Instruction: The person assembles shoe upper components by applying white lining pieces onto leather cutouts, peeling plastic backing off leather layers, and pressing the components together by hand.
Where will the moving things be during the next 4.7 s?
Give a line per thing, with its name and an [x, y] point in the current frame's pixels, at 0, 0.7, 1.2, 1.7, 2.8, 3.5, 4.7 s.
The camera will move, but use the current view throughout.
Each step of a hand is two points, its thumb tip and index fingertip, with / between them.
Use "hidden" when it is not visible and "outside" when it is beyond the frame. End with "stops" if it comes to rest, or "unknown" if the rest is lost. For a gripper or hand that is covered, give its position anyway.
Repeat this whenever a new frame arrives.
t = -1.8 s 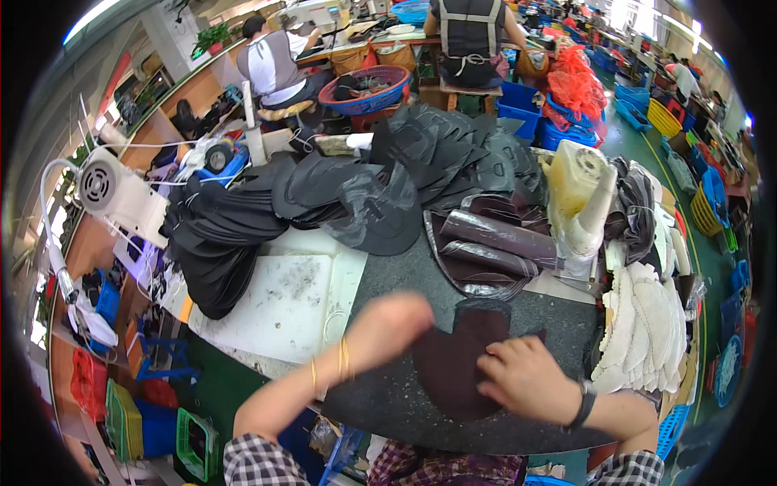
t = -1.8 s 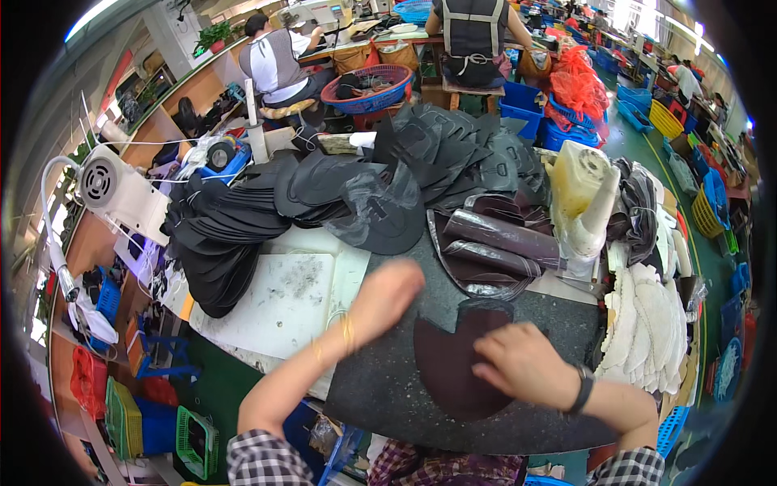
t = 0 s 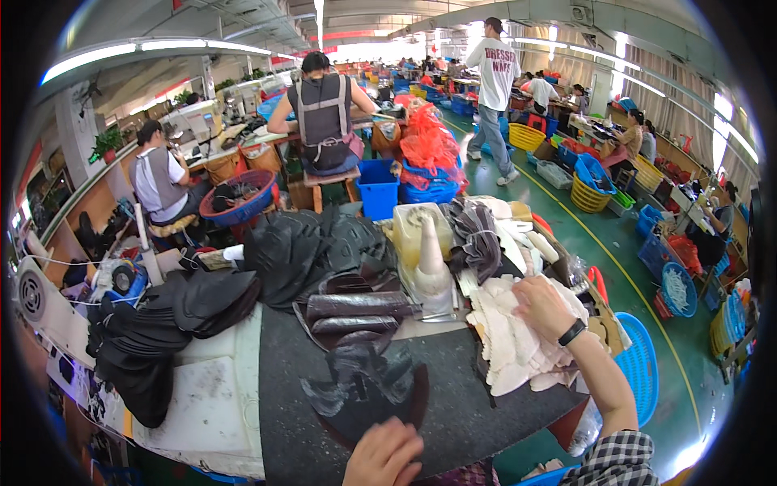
white serrated toe lining: hidden [473, 449] [409, 474] outside [384, 424] [390, 428] [346, 429]
tan backing paper: hidden [487, 448] [427, 473] outside outside stops
maroon fabric vamp lining: [358, 305] [358, 305] [358, 305] [358, 305] [358, 305] [347, 302] [359, 410]
left hand: [421, 476]/[421, 457] [411, 459]/[416, 458] [384, 444]/[391, 452] [389, 454]/[401, 467] [359, 420]/[345, 426] [368, 432]/[369, 416] [310, 412]/[351, 412]
right hand: [521, 309]/[521, 292] [430, 446]/[426, 441] [406, 453]/[385, 438] [406, 461]/[384, 453] [421, 404]/[429, 393] [378, 302]/[385, 295] [357, 392]/[366, 381]

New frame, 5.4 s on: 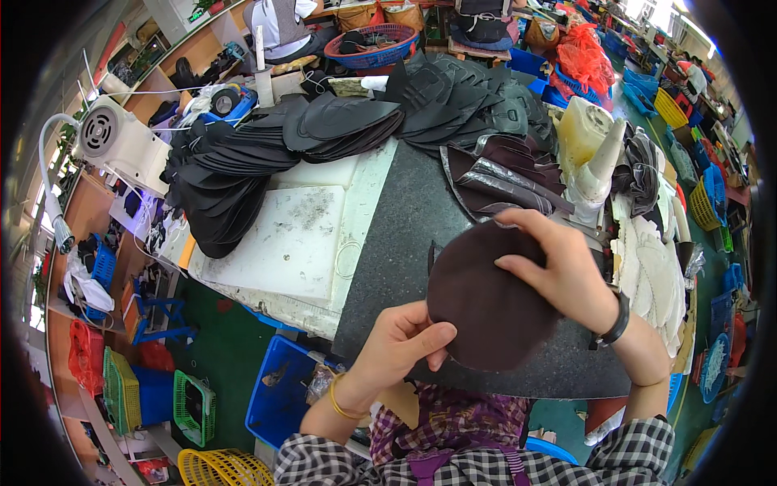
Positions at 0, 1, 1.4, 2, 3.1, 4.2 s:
maroon fabric vamp lining: [488, 295] [496, 314] [517, 298] [521, 364] [502, 333] [499, 383]
clear plastic backing film: hidden [411, 382] [363, 389] [363, 389] hidden hidden
left hand: [453, 321]/[459, 328] [391, 359]/[397, 371] [435, 326]/[504, 330] [468, 385]/[487, 362] [416, 333]/[408, 321] [445, 391]/[442, 380]
right hand: [503, 265]/[508, 251] [500, 262]/[504, 254] [516, 356]/[509, 343] [546, 375]/[546, 357] [555, 323]/[525, 304] [560, 409]/[524, 407]

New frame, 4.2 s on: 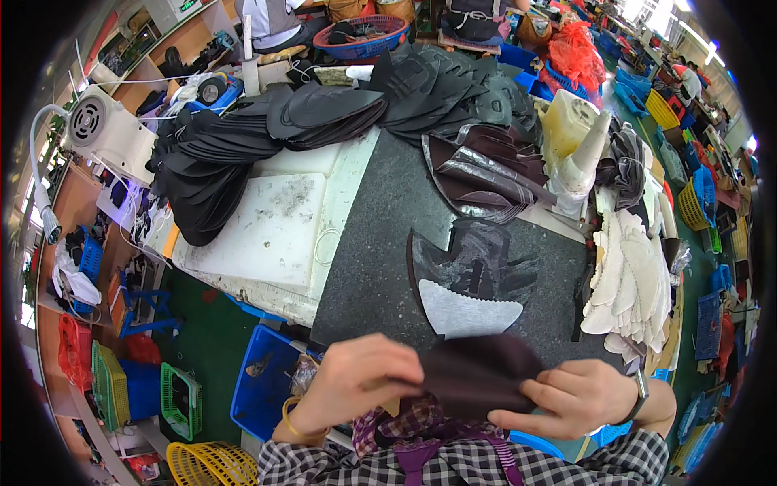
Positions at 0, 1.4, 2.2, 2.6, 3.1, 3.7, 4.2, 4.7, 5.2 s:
maroon fabric vamp lining: [476, 374] [441, 328] [434, 308] [437, 314] [455, 303] [466, 297] [470, 309] [460, 317] [460, 317]
left hand: [422, 381]/[419, 370] [496, 364]/[485, 320] [472, 344]/[470, 321] [488, 357]/[486, 343] [469, 319]/[469, 302] [460, 313]/[465, 291] [466, 308]/[473, 288] [457, 224]/[457, 213] [440, 102]/[438, 109]
right hand: [540, 402]/[502, 399] [510, 290]/[512, 285] [522, 270]/[524, 275] [524, 280]/[527, 279] [488, 243]/[489, 238] [493, 244]/[489, 234] [469, 245]/[470, 236] [492, 323]/[497, 260] [466, 130]/[458, 128]

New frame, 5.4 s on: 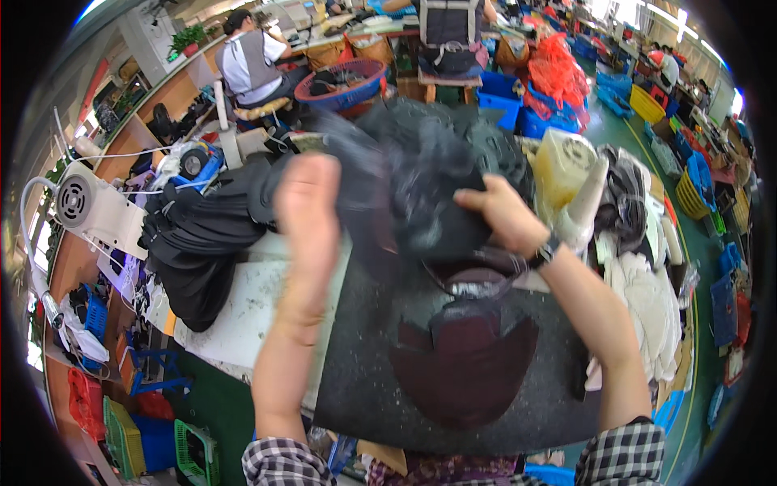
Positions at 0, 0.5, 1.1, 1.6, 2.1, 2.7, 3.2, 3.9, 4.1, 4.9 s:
black leather shoe upper with stitching: [435, 207] [472, 348] [482, 347] stops
black leather shoe upper with glue smears: [362, 188] [427, 196] stops
white serrated toe lining: hidden hidden [578, 419] [531, 437] [460, 451] [473, 386] [472, 387] [472, 399] stops
tan backing paper: hidden hidden [559, 409] [511, 426] [405, 423] [388, 458] stops
maroon fabric vamp lining: hidden hidden hidden hidden hidden [497, 245] [497, 245] [490, 234] [478, 289] [439, 353]
clear plastic backing film: hidden hidden hidden hidden hidden hidden hidden [491, 236] [463, 295] [423, 365]
left hand: [334, 163]/[344, 172] [434, 388]/[437, 369] [519, 396]/[517, 384] [477, 401]/[494, 388] [339, 381]/[355, 393] [438, 366]/[424, 371] [436, 376]/[412, 375] [481, 340]/[486, 330] [475, 288]/[488, 276] [411, 353]/[442, 318]
right hand: [452, 191]/[446, 188] [575, 316]/[580, 310] [532, 412]/[538, 388] [490, 407]/[483, 387] [501, 474]/[496, 466] [516, 367]/[528, 352] [512, 373]/[519, 363] [520, 237]/[527, 231] [513, 275]/[516, 267] [474, 346]/[476, 333]

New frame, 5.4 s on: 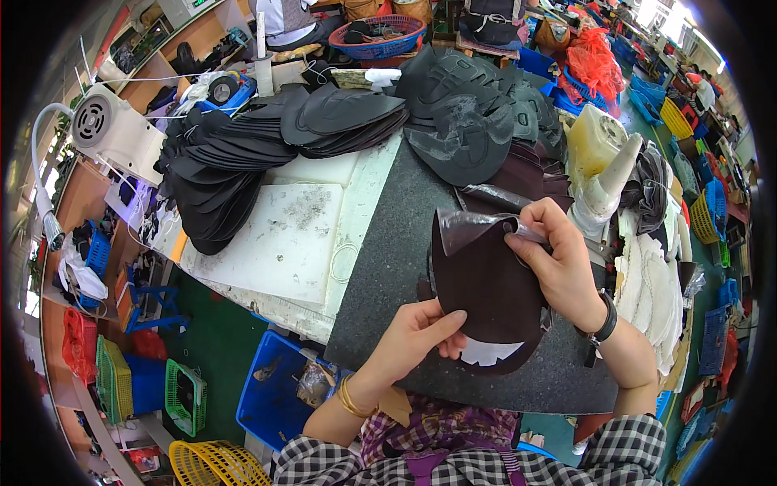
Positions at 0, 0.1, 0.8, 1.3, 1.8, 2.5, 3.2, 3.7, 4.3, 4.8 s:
maroon fabric vamp lining: [486, 277] [481, 268] [453, 267] [501, 339] [508, 365] [491, 316] [492, 306] stops
clear plastic backing film: [467, 227] [456, 220] [514, 321] [351, 413] hidden hidden hidden hidden hidden hidden
left hand: [465, 316]/[473, 319] [458, 319]/[468, 320] [503, 330]/[517, 326] [437, 431]/[471, 424] [480, 332]/[509, 334] [438, 289]/[433, 298] [473, 321]/[462, 301] [499, 363]/[501, 323] [498, 369]/[503, 354] [489, 354]/[497, 335]
right hand: [510, 241]/[520, 225] [503, 248]/[508, 223] [489, 264]/[496, 257] [510, 340]/[515, 326] [567, 257]/[502, 288] [522, 317]/[545, 314] [517, 295]/[531, 295] [539, 306]/[548, 313] [538, 303]/[550, 295] [514, 296]/[526, 261]

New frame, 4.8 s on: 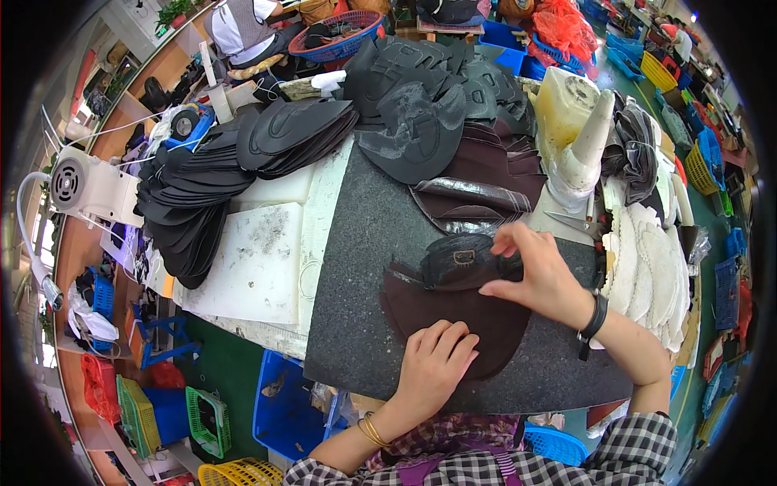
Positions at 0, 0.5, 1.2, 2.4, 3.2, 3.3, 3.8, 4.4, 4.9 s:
black leather shoe upper with glue smears: [413, 135] [413, 135] [413, 135] [400, 134] [359, 206] [359, 206] [353, 201] [472, 293] [456, 290]
white serrated toe lining: hidden hidden hidden hidden hidden hidden hidden [638, 253] [587, 368]
left hand: [471, 357]/[476, 338] [474, 353]/[477, 335] [476, 351]/[476, 333] [423, 174]/[416, 150] [391, 268]/[396, 235] [443, 291]/[438, 256] [408, 256]/[386, 242] [462, 364]/[470, 345] [529, 338]/[528, 324]
right hand: [488, 295]/[496, 256] [495, 293]/[490, 285] [469, 270]/[460, 262] [484, 319]/[472, 290] [457, 279]/[454, 239] [456, 283]/[453, 241] [452, 280]/[459, 238] [631, 245]/[636, 239] [554, 347]/[552, 324]

